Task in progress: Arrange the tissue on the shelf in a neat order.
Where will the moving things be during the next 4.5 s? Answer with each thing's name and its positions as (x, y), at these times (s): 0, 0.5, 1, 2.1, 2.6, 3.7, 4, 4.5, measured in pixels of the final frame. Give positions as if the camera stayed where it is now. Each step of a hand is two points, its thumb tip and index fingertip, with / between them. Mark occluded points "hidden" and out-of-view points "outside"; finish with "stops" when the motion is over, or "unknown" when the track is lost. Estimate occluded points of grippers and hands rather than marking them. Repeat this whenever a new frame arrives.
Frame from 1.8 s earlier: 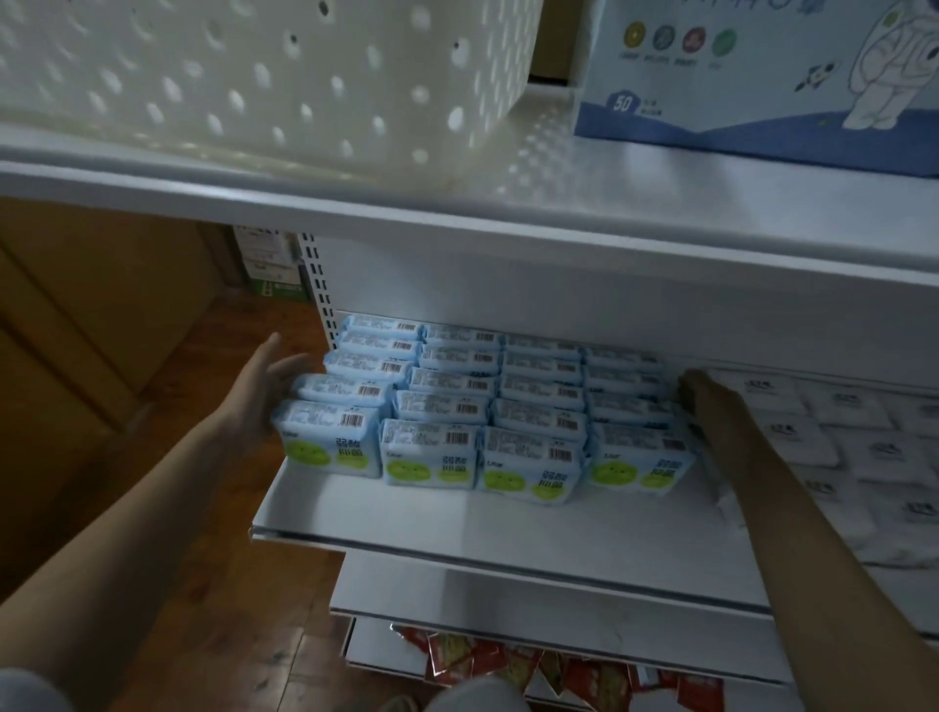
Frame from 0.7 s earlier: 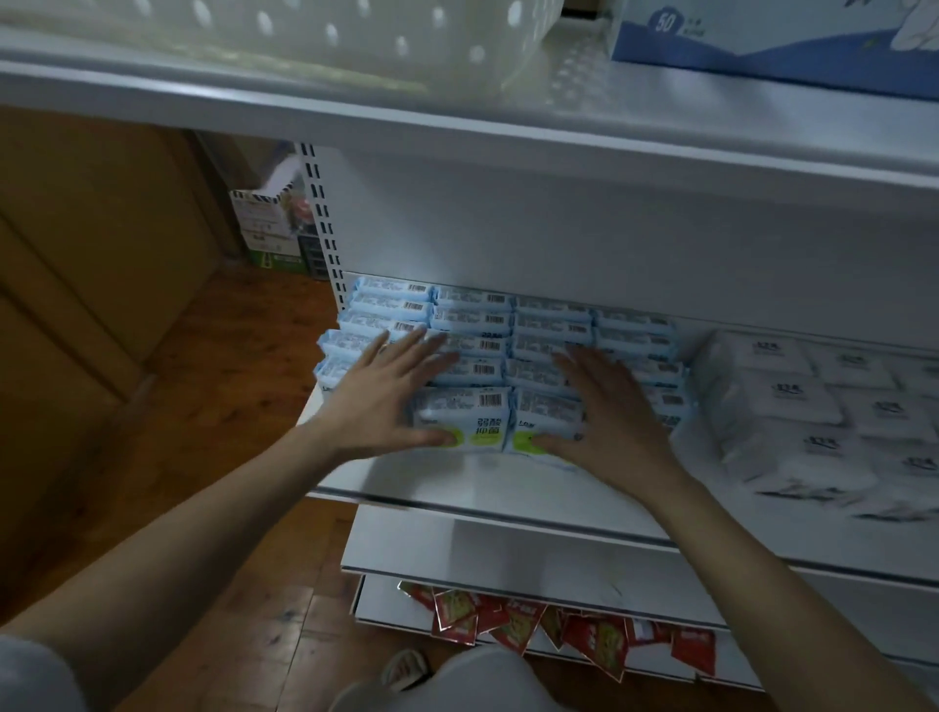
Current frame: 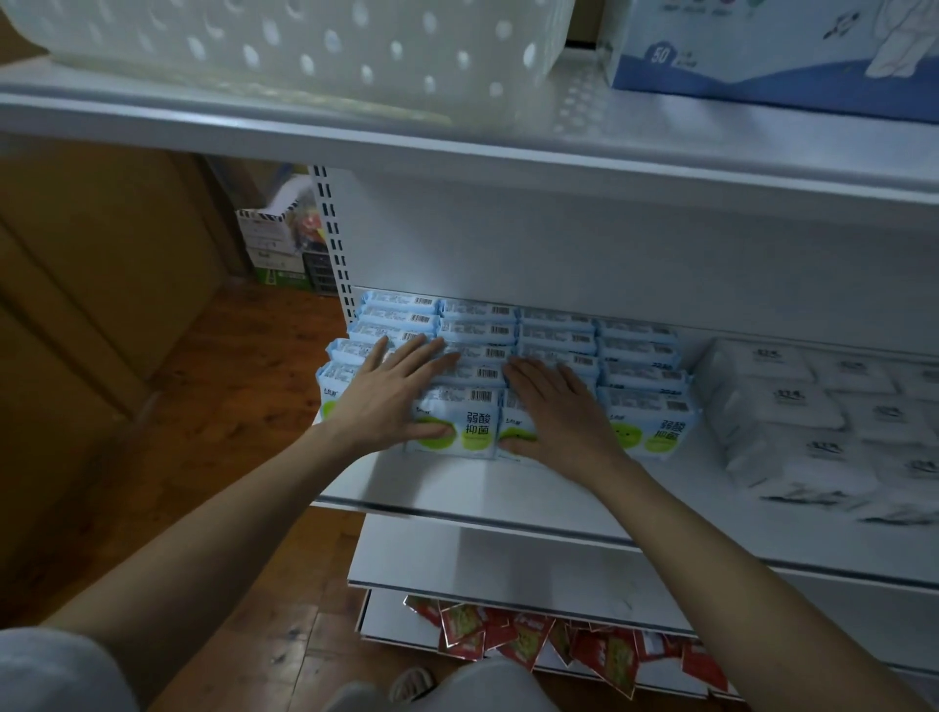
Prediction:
bunch of light blue tissue packs: (506, 377) (501, 380) (496, 382) (457, 379) stops
bunch of white tissue packs: (832, 429) (832, 429) (832, 429) (832, 429) (832, 429) (878, 420) (917, 427) (888, 424)
left hand: (456, 428)/(455, 347) (529, 455)/(533, 382) (574, 452)/(579, 369) (780, 390)/(747, 350) (806, 452)/(759, 437) (771, 355)/(727, 361) (872, 360)/(808, 332) (923, 516)/(872, 418)
right hand: (496, 434)/(508, 357) (623, 404)/(617, 366) (618, 420)/(623, 362) (814, 370)/(814, 405) (908, 510)/(915, 449) (787, 489)/(788, 379) (908, 468)/(901, 369) (903, 510)/(907, 405)

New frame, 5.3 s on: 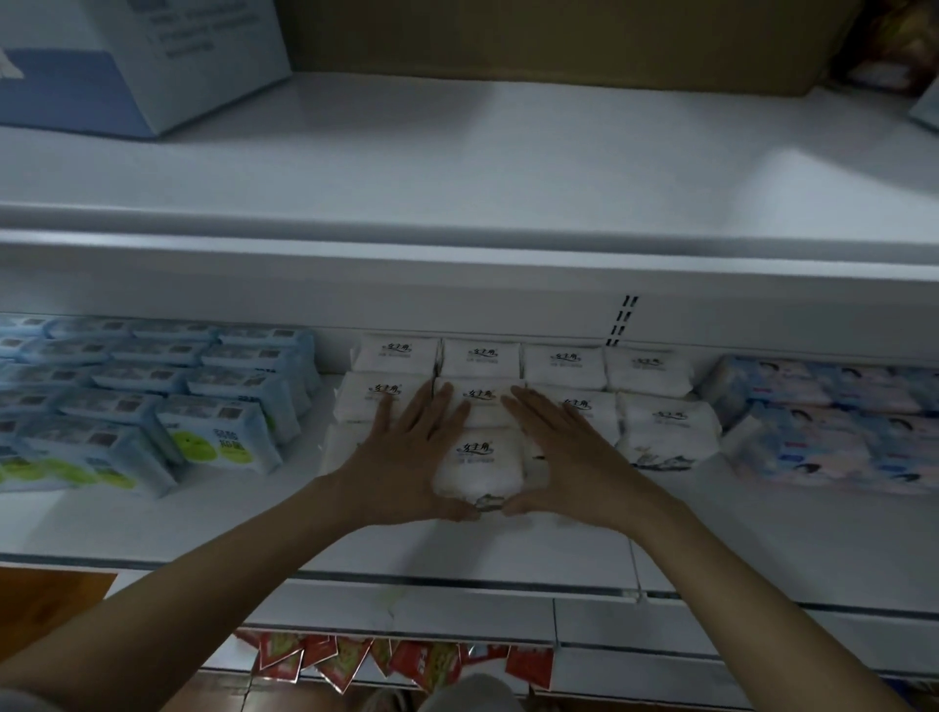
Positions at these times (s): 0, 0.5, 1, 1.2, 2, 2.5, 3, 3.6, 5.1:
left hand: (479, 512)/(466, 395) (585, 452)/(565, 356) (572, 454)/(554, 352) (636, 477)/(615, 362) (540, 345)/(494, 311) (381, 334)/(352, 363) (373, 330)/(389, 357) (367, 337)/(387, 354) (427, 448)/(427, 385)
right hand: (497, 507)/(506, 388) (572, 453)/(573, 352) (587, 451)/(599, 345) (665, 466)/(675, 351) (661, 386)/(693, 343) (680, 373)/(685, 376) (660, 363)/(651, 371) (670, 364)/(664, 378) (439, 457)/(448, 404)

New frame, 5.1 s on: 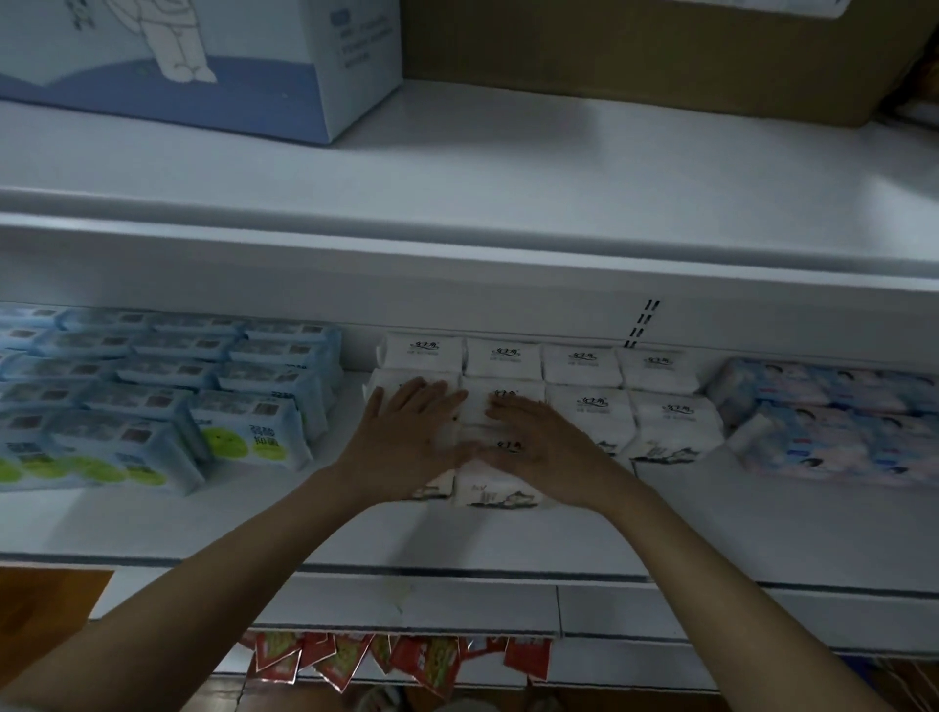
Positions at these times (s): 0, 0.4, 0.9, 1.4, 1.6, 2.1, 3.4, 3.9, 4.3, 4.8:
bunch of pink and blue tissue packs: (836, 421) (836, 421) (836, 421) (839, 421) (824, 422) (822, 422) (788, 415) (780, 417) (783, 418) (794, 421)
left hand: (476, 443)/(461, 382) (568, 396)/(546, 376) (813, 518)/(780, 522) (853, 463)/(805, 398) (864, 441)/(791, 384) (819, 419)/(804, 383) (887, 468)/(853, 384) outside outside/(916, 374) (816, 386)/(813, 397)
right hand: (482, 452)/(483, 401) (589, 398)/(586, 416) (905, 541)/(910, 566) (875, 477)/(867, 428) (846, 483)/(836, 393) (815, 468)/(816, 376) (894, 479)/(874, 384) outside outside outside

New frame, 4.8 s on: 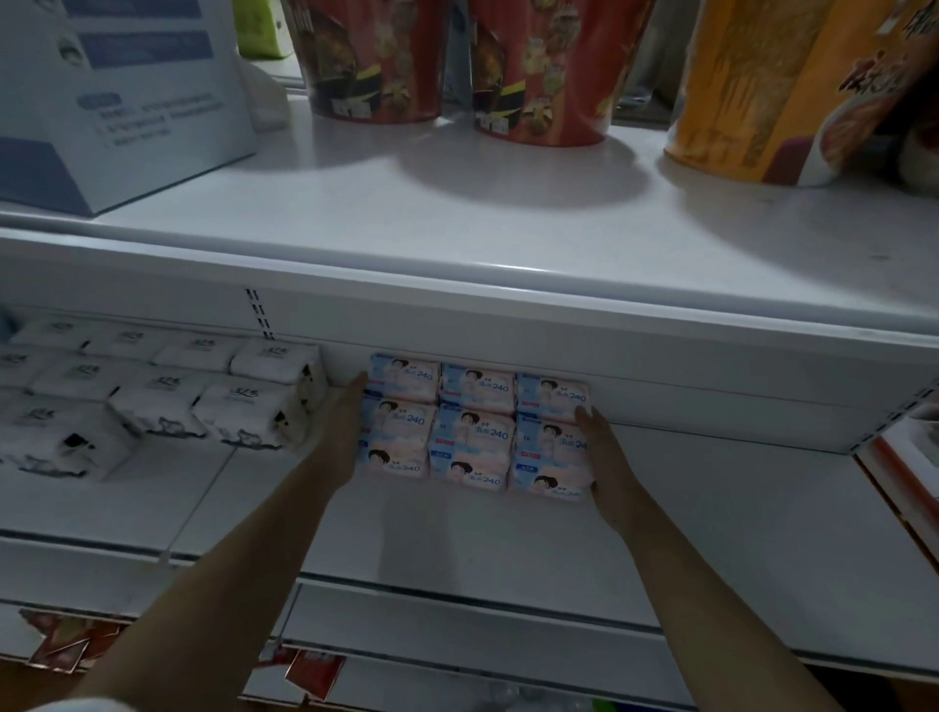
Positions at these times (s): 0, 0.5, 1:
bunch of pink and blue tissue packs: (474, 426) (463, 419) (457, 416)
left hand: (367, 375)/(393, 389) (425, 442)/(401, 366) (436, 466)/(429, 393)
right hand: (576, 408)/(561, 404) (518, 450)/(558, 398) (492, 468)/(534, 399)

